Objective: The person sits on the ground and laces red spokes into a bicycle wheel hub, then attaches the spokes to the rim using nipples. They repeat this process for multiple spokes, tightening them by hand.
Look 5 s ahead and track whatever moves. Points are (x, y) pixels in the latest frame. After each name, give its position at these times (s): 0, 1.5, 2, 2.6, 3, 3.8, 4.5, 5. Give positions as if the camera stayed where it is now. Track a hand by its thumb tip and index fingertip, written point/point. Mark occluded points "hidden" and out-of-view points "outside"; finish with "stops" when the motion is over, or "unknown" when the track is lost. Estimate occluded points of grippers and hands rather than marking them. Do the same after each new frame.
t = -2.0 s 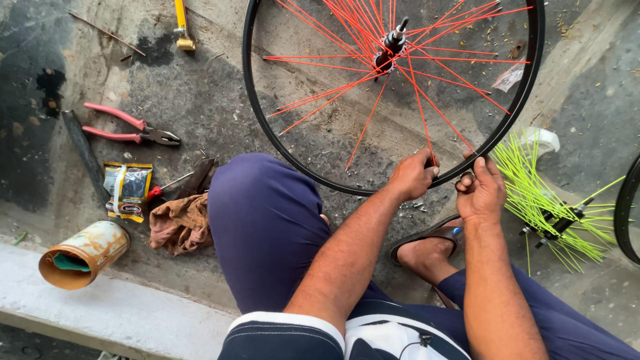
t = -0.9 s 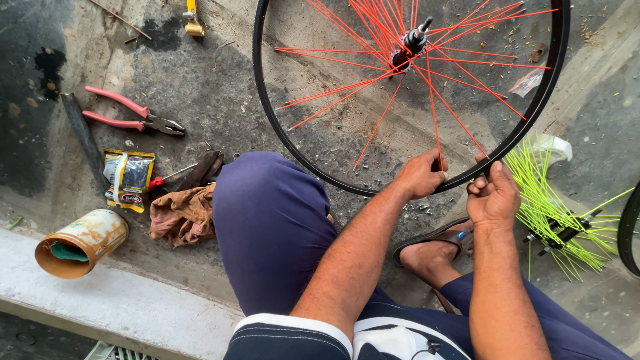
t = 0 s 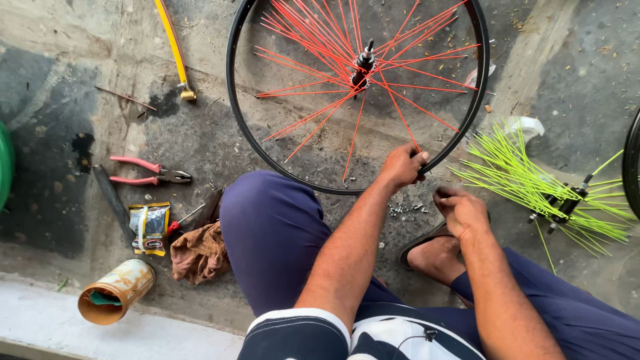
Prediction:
right hand: (445, 197)/(442, 186) (434, 175)/(435, 172) (441, 168)/(431, 178) (446, 164)/(430, 176) (445, 166)/(430, 173) (437, 132)/(443, 131) (409, 152)/(407, 144) (428, 147)/(424, 150)

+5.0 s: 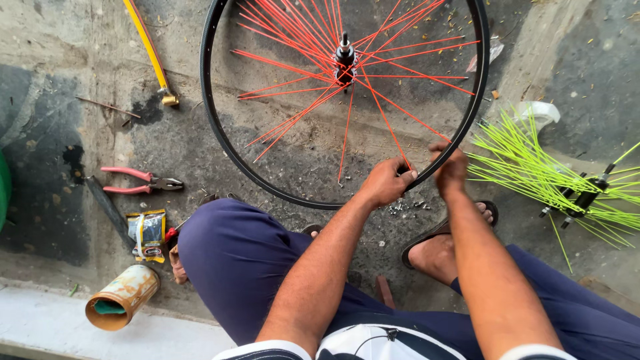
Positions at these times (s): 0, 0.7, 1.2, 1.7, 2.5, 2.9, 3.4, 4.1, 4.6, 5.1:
black bicycle wheel with red spokes: (345, 68) (342, 73) (332, 84) (338, 68) (338, 70) (336, 74) (330, 83) (334, 77) stops
left hand: (416, 173)/(413, 173) (413, 169)/(413, 172) (403, 158)/(400, 162) (338, 108)/(318, 83) (391, 95)/(374, 83) (375, 88)/(343, 60) (357, 112)/(353, 116) (306, 78)/(300, 71) (284, 86)/(279, 81) (321, 143)/(317, 147)
right hand: (434, 152)/(430, 155) (428, 178)/(424, 175) (439, 161)/(434, 157) (442, 160)/(433, 156) (444, 160)/(432, 160) (442, 152)/(435, 158) (449, 134)/(438, 142) (455, 132)/(442, 138) (453, 132)/(442, 141) (457, 130)/(444, 136)

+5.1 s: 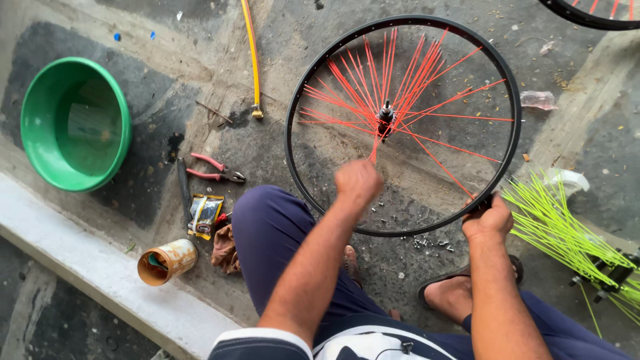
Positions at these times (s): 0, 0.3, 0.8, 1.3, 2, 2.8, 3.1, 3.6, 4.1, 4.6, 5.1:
black bicycle wheel with red spokes: (397, 123) (405, 125) (410, 130) (415, 129) (412, 127) (416, 125) (417, 125) (417, 126) (414, 128) stops
left hand: (373, 173)/(368, 176) (442, 218)/(440, 222) (477, 206)/(477, 214) (488, 205)/(485, 212) (486, 201)/(487, 211) (489, 202)/(488, 211) (490, 201)/(489, 212) (489, 201)/(488, 213) (487, 198)/(486, 210) (480, 193)/(481, 206) (477, 195)/(470, 189)
right hand: (499, 191)/(486, 193) (517, 196)/(504, 194) (531, 236)/(532, 233) (513, 248)/(514, 240) (511, 234)/(514, 230) (505, 229)/(506, 227) (514, 223)/(499, 231) (516, 219)/(500, 230) (513, 215)/(499, 223) (513, 216)/(495, 222) (509, 215)/(503, 219)

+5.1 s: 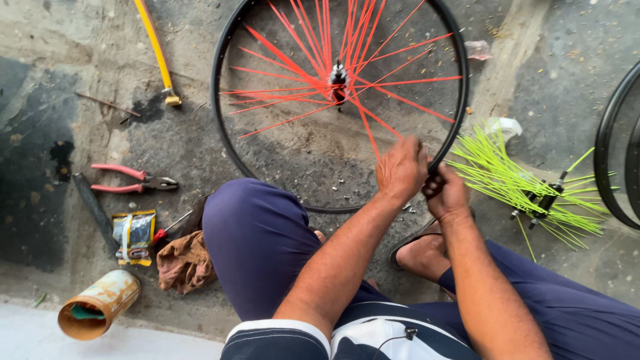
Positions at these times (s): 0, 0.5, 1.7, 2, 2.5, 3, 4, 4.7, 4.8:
black bicycle wheel with red spokes: (339, 85) (348, 82) (354, 82) (356, 81) (350, 83) (338, 78) (343, 82) stops
left hand: (419, 150)/(410, 144) (414, 172)/(408, 168) (421, 174)/(418, 170) (424, 173)/(420, 171) (421, 164)/(420, 171) (414, 160)/(413, 166) stops
right hand: (442, 161)/(437, 166) (450, 153)/(447, 162) (461, 148)/(455, 157) (464, 147)/(460, 159) (460, 144)/(454, 152) (443, 186)/(443, 180) (430, 188)/(428, 181) (421, 186)/(422, 182) (420, 187)/(421, 183)

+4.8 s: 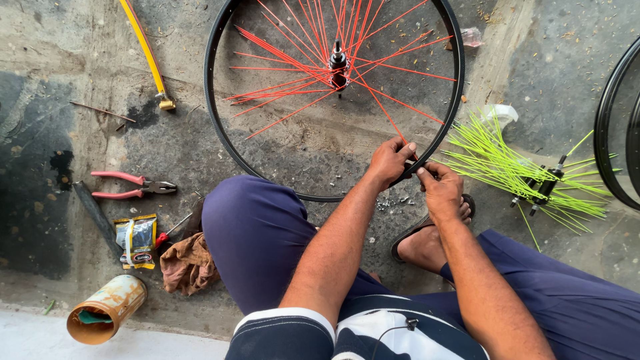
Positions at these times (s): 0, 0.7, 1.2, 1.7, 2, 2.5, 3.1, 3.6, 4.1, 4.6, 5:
black bicycle wheel with red spokes: (336, 70) (336, 70) (335, 70) (333, 70) (333, 70) (331, 69) (329, 70) (327, 68) (324, 64) (316, 65) (310, 67)
left hand: (414, 144)/(412, 153) (413, 143)/(411, 153) (413, 144)/(411, 153) (411, 143)/(409, 154) (411, 145)/(409, 154) (412, 152)/(410, 157) (408, 149)/(408, 156) (406, 141)/(407, 153) (407, 150)/(408, 153) (399, 141)/(398, 135) (394, 145)/(391, 146)
right hand: (419, 169)/(420, 165) (421, 168)/(421, 165) (422, 167)/(421, 166) (419, 167)/(417, 166) (422, 162)/(416, 170) (421, 162)/(418, 169) (419, 162)/(417, 168) (409, 166)/(415, 160) (414, 162)/(416, 153) (411, 158)/(410, 154) (410, 150)/(409, 155)

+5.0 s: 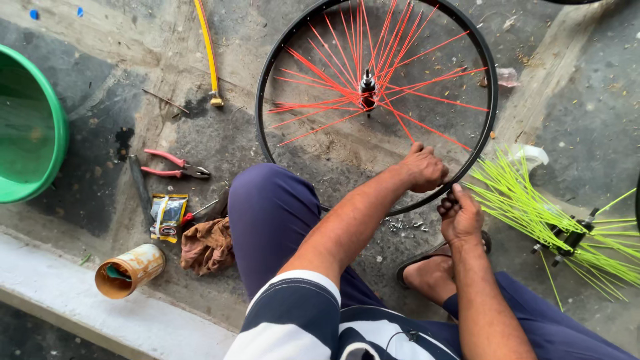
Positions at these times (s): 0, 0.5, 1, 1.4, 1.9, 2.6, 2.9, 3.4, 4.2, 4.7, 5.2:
black bicycle wheel with red spokes: (373, 96) (372, 100) (369, 99) (368, 100) (369, 100) (367, 98) (371, 95) (362, 97) (367, 113) (364, 103) (367, 102)
left hand: (441, 181)/(439, 181) (445, 180)/(439, 179) (439, 177)/(435, 175) (438, 176)/(435, 174) (434, 173)/(436, 168) (369, 129)/(366, 130) (349, 90)/(347, 90) (327, 100)/(332, 103) (396, 174)/(398, 184) (424, 180)/(422, 187) (436, 180)/(435, 189)
right hand: (457, 188)/(456, 193) (457, 186)/(454, 190) (452, 181)/(450, 187) (451, 179)/(450, 184) (427, 191)/(427, 189) (423, 183)/(429, 189) (432, 179)/(437, 186) (437, 171)/(434, 179) (441, 177)/(439, 185) (459, 199)/(458, 191) (463, 214)/(458, 207)

